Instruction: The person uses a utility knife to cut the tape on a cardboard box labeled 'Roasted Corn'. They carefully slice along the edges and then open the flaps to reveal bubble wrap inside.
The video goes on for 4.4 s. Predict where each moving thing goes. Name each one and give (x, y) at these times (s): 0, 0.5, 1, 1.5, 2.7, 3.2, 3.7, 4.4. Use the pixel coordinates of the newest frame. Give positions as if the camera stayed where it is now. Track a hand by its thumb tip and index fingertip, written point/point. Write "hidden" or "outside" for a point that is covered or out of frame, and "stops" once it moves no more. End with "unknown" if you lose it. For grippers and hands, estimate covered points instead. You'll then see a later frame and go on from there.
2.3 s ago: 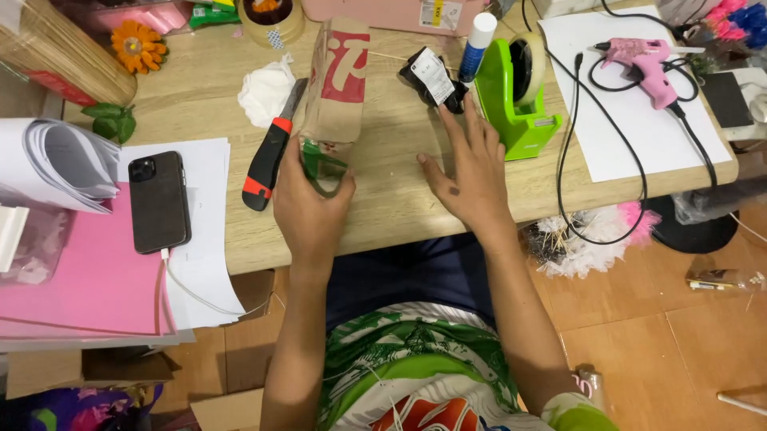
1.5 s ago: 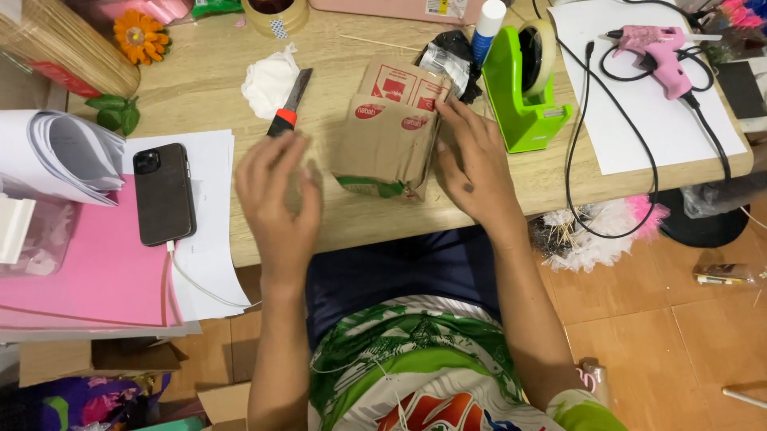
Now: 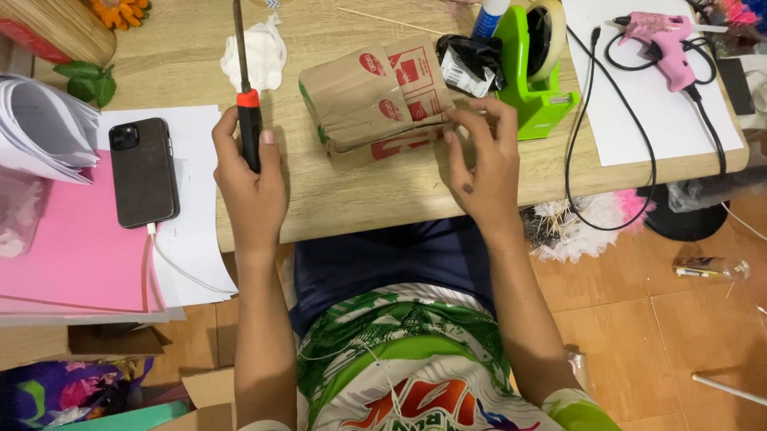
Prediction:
black and orange utility knife: (248, 108) (357, 128) (374, 137) (360, 143) (349, 159) (339, 161) (331, 159) (332, 164)
left hand: (261, 133)/(247, 110) (329, 156)/(338, 128) (341, 164)/(346, 142) (336, 165)/(345, 140) (322, 181)/(339, 158) (305, 177)/(324, 164) (290, 177)/(316, 161) (299, 183)/(316, 165)
right hand: (451, 130)/(451, 111) (428, 167)/(434, 131) (435, 165)/(436, 133) (435, 166)/(435, 133) (443, 166)/(437, 132) (447, 164)/(438, 132) (451, 168)/(438, 131) (453, 167)/(441, 130)

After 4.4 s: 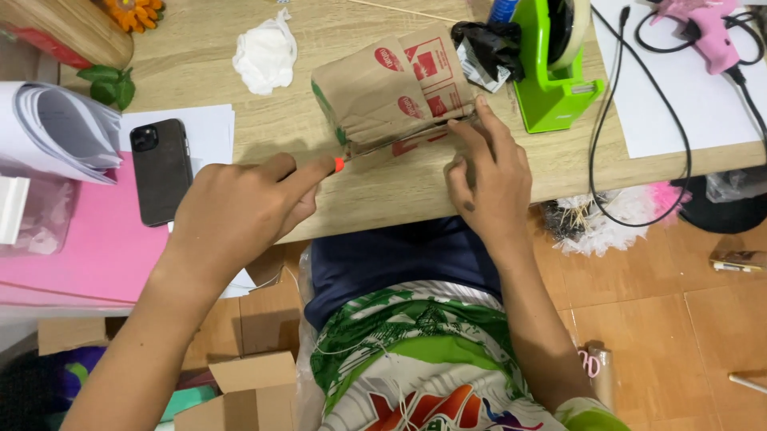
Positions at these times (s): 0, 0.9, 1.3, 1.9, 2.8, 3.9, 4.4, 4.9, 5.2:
black and orange utility knife: (332, 166) (329, 165) (329, 147) (398, 131) (373, 139) (364, 144) (370, 144) (347, 154) (340, 154)
left hand: (306, 182)/(323, 164) (299, 179)/(315, 166) (310, 162)/(312, 149) (369, 149)/(381, 125) (344, 158)/(362, 129) (335, 156)/(355, 134) (336, 160)/(359, 138) (319, 169)/(331, 151) (314, 174)/(332, 147)

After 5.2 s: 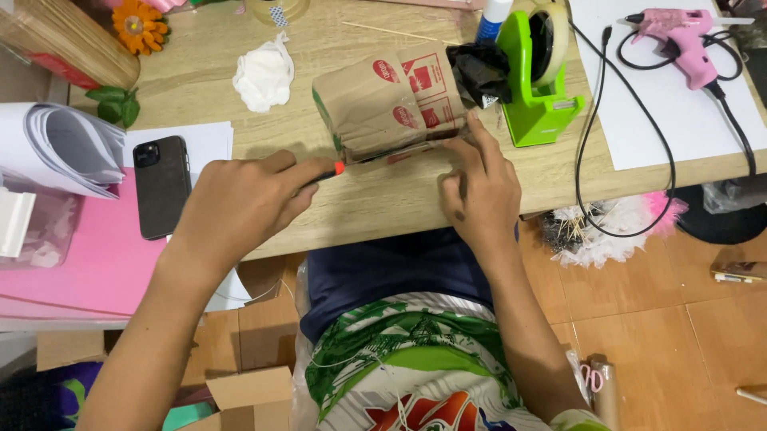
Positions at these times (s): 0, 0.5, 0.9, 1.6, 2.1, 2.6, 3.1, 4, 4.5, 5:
brown cardboard box with red and green print: (389, 104) (388, 105) (389, 103) (389, 102) (382, 104) (345, 106) (312, 105) (346, 95) (364, 89) (349, 97)
black and orange utility knife: (332, 169) (318, 166) (303, 155) (302, 154) (281, 168) (328, 173) (317, 162) (331, 162) (342, 166) (335, 169)
crumpled black plastic bag: (479, 73) (479, 73) (479, 73) (479, 73) (474, 73) (456, 83) stops
left hand: (308, 188)/(325, 162) (295, 175)/(290, 162) (281, 164)/(278, 144) (283, 166)/(282, 144) (267, 182)/(269, 163) (330, 188)/(333, 175) (318, 177)/(310, 135) (332, 175)/(326, 138) (344, 181)/(345, 154) (336, 180)/(341, 155)
right hand: (460, 179)/(447, 142) (461, 182)/(447, 142) (458, 178)/(444, 142) (459, 180)/(443, 142) (454, 175)/(438, 144) (416, 170)/(393, 148) (374, 166)/(361, 119) (361, 165)/(400, 90) (391, 120)/(417, 101) (360, 173)/(380, 115)

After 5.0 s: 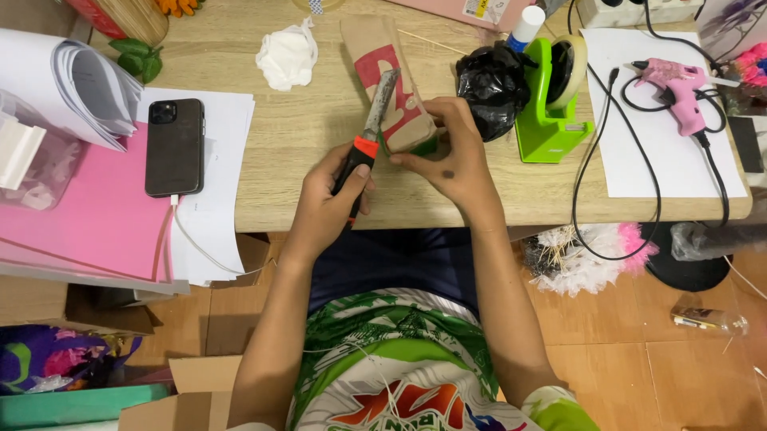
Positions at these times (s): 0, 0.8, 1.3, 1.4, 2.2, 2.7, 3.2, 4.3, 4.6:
brown cardboard box with red and green print: (388, 87) (391, 85) (390, 87) (391, 87) (440, 69) (412, 80) (407, 83) (419, 82) (416, 84)
black and orange utility knife: (363, 153) (371, 218) (378, 219) (383, 222) (381, 215) (360, 202) (376, 193) (368, 153) (371, 186)
crumpled black plastic bag: (493, 89) (493, 89) (493, 89) (493, 89) (518, 78) (498, 81) stops
left hand: (364, 163)/(370, 142) (342, 224)/(366, 202) (353, 225)/(378, 207) (357, 227)/(383, 210) (373, 232)/(376, 205) (354, 219)/(344, 179) (380, 210)/(361, 169) (371, 163)/(358, 138) (372, 197)/(362, 171)
right hand: (385, 161)/(414, 109) (390, 161)/(425, 104) (388, 166)/(430, 100) (386, 163)/(432, 89) (423, 141)/(439, 85) (398, 136)/(398, 104) (401, 136)/(393, 112) (401, 134)/(398, 114) (399, 139)/(402, 121)

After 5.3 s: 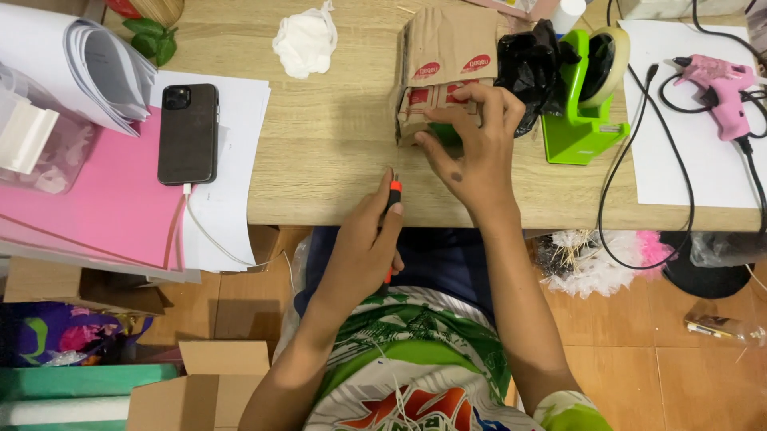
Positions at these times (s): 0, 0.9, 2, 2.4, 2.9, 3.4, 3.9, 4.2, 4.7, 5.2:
brown cardboard box with red and green print: (446, 74) (453, 69) (445, 75) (437, 67) (435, 75) (429, 75) (427, 62) stops
black and orange utility knife: (394, 194) (389, 187) (393, 193) (354, 185) (348, 147) (340, 139) (349, 153) (348, 167) (364, 168) (374, 156)
crumpled black plastic bag: (529, 74) (529, 74) (529, 74) (529, 74) (541, 64) (536, 50) (536, 57) (535, 33) stops
left hand: (394, 207)/(386, 174) (388, 199)/(390, 167) (398, 207)/(393, 167) (395, 161)/(351, 120) (369, 134)/(329, 77) (358, 168)/(335, 144) (363, 170)/(353, 166) (355, 184)/(354, 169) (364, 187)/(367, 167) (375, 173)/(372, 160)
right hand: (416, 129)/(431, 113) (432, 127)/(450, 109) (427, 138)/(439, 120) (430, 135)/(444, 122) (452, 122)/(460, 113) (486, 119)/(474, 109) (428, 139)/(418, 104) (410, 137)/(445, 110) (414, 138)/(443, 120) (422, 135)/(445, 121)

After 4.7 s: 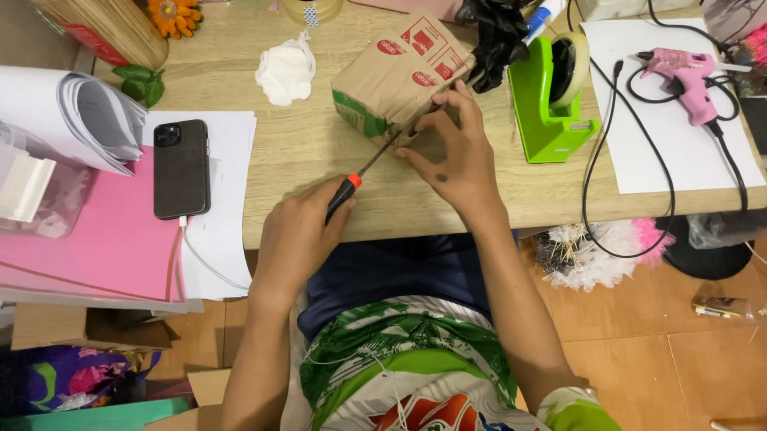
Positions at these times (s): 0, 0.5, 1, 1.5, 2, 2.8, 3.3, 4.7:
brown cardboard box with red and green print: (400, 79) (403, 78) (400, 77) (400, 74) (399, 86) (395, 108) (395, 111) (391, 115)
black and orange utility knife: (350, 186) (358, 173) (371, 172) (359, 178) (361, 183) (321, 180) (314, 175) (300, 127)
left hand: (351, 204)/(353, 185) (361, 189)/(357, 177) (367, 185)/(365, 182) (356, 194)/(353, 185) (361, 198)/(361, 184) (335, 194)/(344, 183) (331, 187)/(335, 168) (323, 128)/(324, 124)
right hand: (395, 152)/(420, 133) (402, 149)/(423, 134) (403, 151)/(422, 133) (399, 154)/(422, 139) (425, 146)/(444, 104) (428, 136)/(438, 130) (427, 136)/(437, 133) (446, 131)/(471, 104)

